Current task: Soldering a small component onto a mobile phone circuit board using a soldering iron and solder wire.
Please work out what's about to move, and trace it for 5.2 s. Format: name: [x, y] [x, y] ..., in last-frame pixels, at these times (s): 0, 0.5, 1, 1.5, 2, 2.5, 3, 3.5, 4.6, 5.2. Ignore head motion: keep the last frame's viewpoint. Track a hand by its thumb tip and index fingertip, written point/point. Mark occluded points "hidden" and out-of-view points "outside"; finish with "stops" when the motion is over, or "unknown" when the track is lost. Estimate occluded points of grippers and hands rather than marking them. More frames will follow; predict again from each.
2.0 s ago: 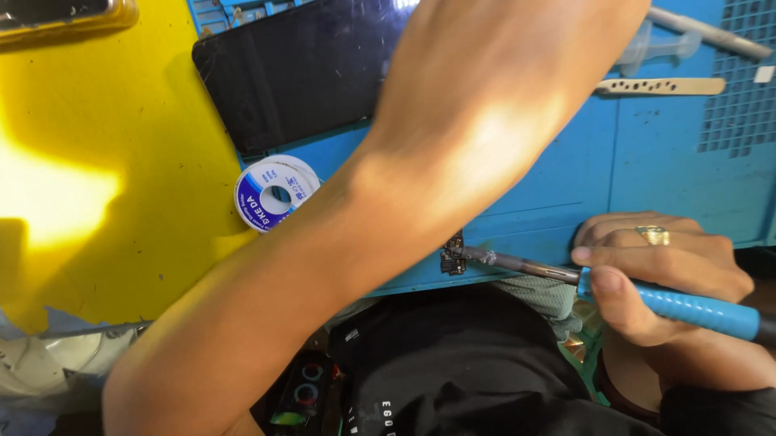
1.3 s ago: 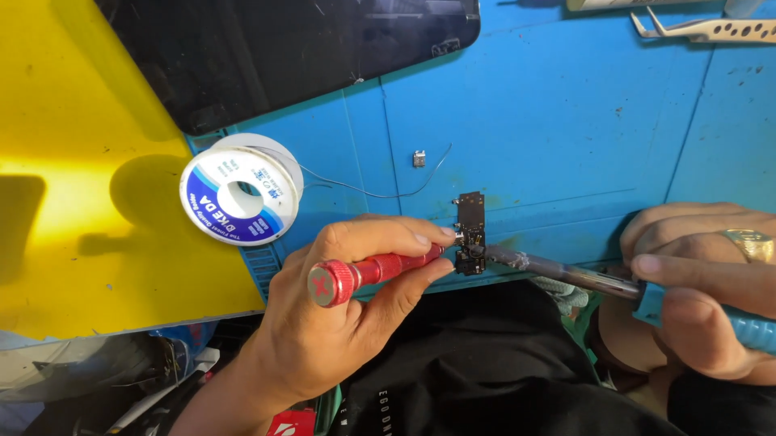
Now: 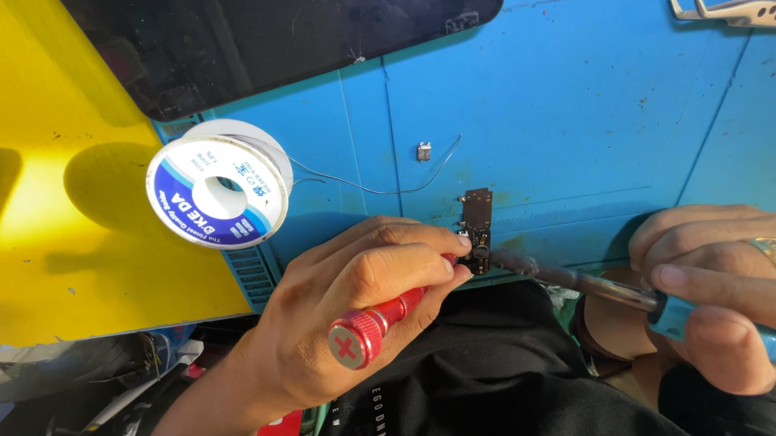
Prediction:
right hand: [721, 317]/[669, 288] [734, 317]/[674, 284] [730, 319]/[674, 284] [731, 321]/[672, 282] [730, 322]/[672, 283] [727, 326]/[671, 281] [734, 325]/[670, 280] [730, 334]/[670, 284] [720, 320]/[669, 281] [715, 313]/[663, 281]

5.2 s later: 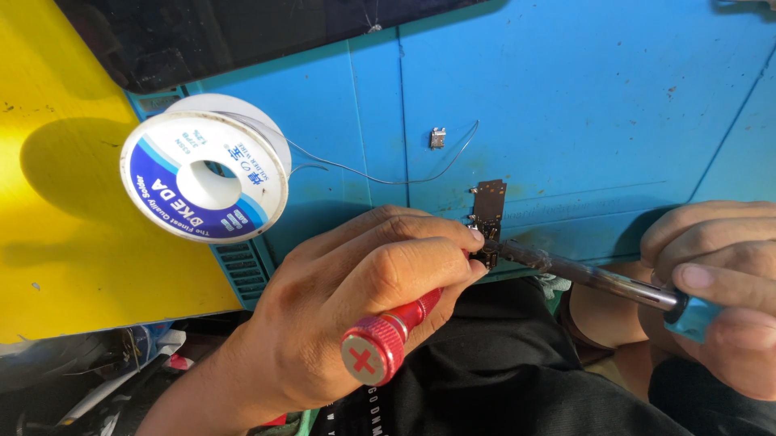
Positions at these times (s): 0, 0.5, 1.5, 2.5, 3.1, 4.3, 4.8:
soldering iron with blue handle: [686, 312] [702, 314] [669, 323] [675, 324] [668, 320] [668, 322] [689, 321]
right hand: [729, 313]/[676, 279] [738, 325]/[697, 282] [741, 342]/[674, 289] [735, 343]/[678, 291] [736, 336]/[673, 289] [746, 344]/[674, 288] [749, 338]/[689, 289]

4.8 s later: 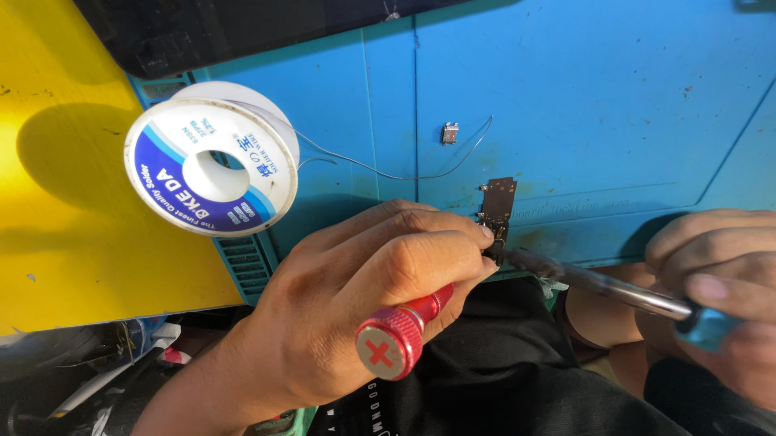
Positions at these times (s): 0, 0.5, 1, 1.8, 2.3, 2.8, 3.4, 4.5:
soldering iron with blue handle: [698, 323] [693, 315] [693, 314] [692, 313] [694, 315] [756, 296] outside hidden
red precision screwdriver: [424, 309] [421, 305] [422, 306] [422, 309] [421, 310] [407, 299] [428, 282] [600, 180]
left hand: [476, 272]/[475, 264] [478, 272]/[472, 263] [476, 271]/[471, 262] [475, 270]/[470, 260] [474, 268]/[471, 261] [489, 274]/[466, 259] [504, 290]/[490, 271] [646, 279]/[622, 242]
right hand: [759, 341]/[699, 291] [743, 316]/[693, 283] [746, 316]/[688, 279] [732, 312]/[686, 280] [725, 300]/[685, 280] unknown

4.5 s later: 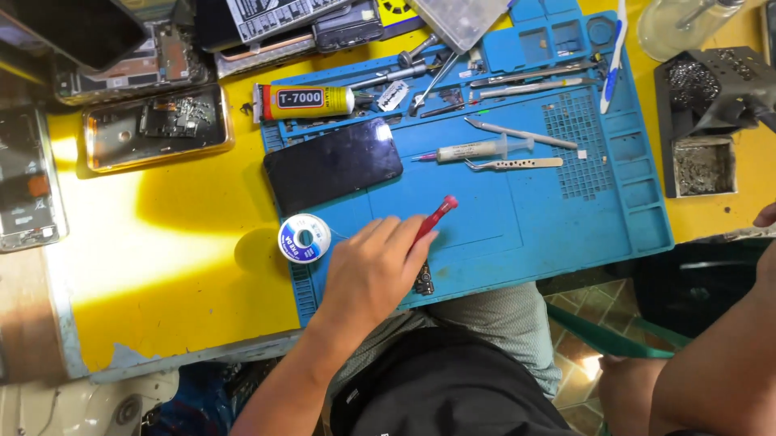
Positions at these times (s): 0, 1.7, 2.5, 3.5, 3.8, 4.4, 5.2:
red precision screwdriver: [430, 222] [462, 132] stops
spool of solder wire: [304, 237] [304, 237] [304, 237] [264, 251] stops
flux syringe with pink tip: [473, 150] [473, 150] [473, 150] [473, 150] [473, 151] [465, 183] [454, 229]
left hand: [433, 236]/[422, 227] outside unknown
right hand: [762, 173]/[762, 195] [486, 141]/[481, 122] [475, 175]/[468, 155] [508, 140]/[501, 128] [503, 163]/[496, 141] unknown

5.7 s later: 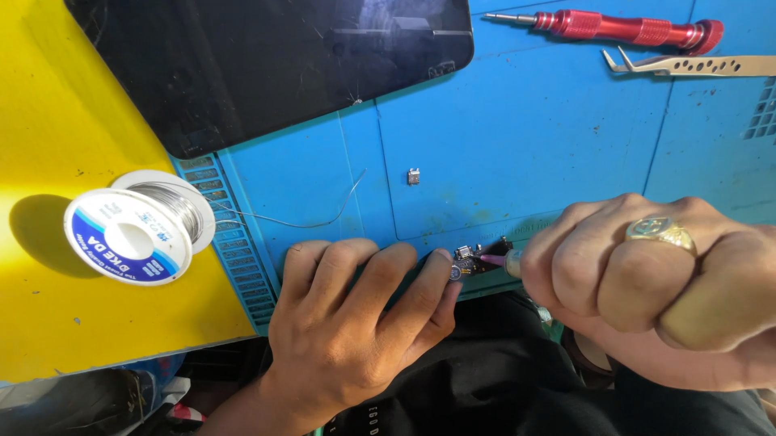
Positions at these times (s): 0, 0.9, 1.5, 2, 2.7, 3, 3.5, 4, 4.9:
small black circuit board: [475, 259] [477, 255] [477, 253] [475, 256] [493, 328] [450, 334] [519, 294] [456, 259] [450, 259]
flux syringe with pink tip: [519, 263] [508, 260] [509, 260] [587, 239] outside stops
left hand: [456, 275]/[445, 265] [460, 272]/[447, 263] [461, 267]/[446, 257] [455, 272]/[439, 264] [339, 262]/[345, 267] [425, 330]/[424, 337] [462, 321]/[459, 321] [406, 285]/[405, 270] [404, 278]/[403, 263]
right hand: [749, 318]/[688, 340] [632, 335]/[692, 332] [643, 340]/[690, 335] [720, 333]/[723, 331] [536, 214]/[538, 193] [490, 343]/[444, 311] outside outside outside

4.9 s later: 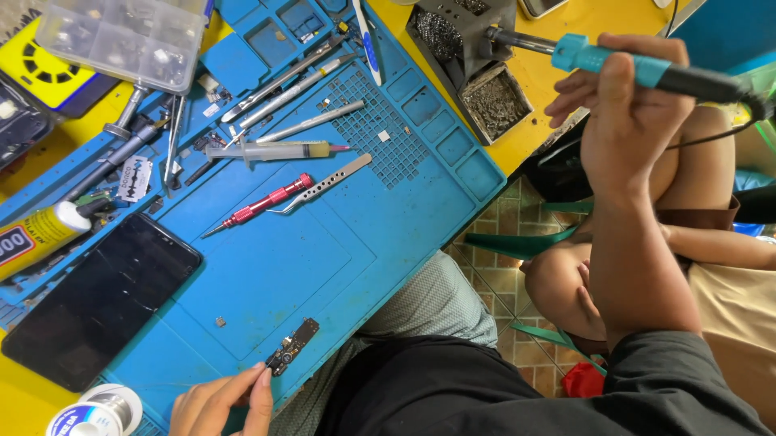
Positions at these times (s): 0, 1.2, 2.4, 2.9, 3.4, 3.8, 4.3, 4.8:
soldering iron with blue handle: [600, 58] [673, 123] [365, 318] [348, 324] [345, 325] [347, 323] [356, 323] [354, 323]
left hand: [266, 377]/[265, 367] [270, 377]/[270, 366] [240, 385]/[235, 390] [240, 374]/[247, 387] [235, 371]/[241, 389] [240, 367]/[246, 383] [241, 367]/[248, 381] [251, 364]/[259, 373]
right hand: [623, 57]/[609, 48] [716, 108]/[692, 113] [394, 314]/[379, 306] [381, 330]/[359, 331] [376, 338]/[357, 337] [376, 339]/[355, 338] [385, 347]/[361, 339] [381, 347]/[363, 339]

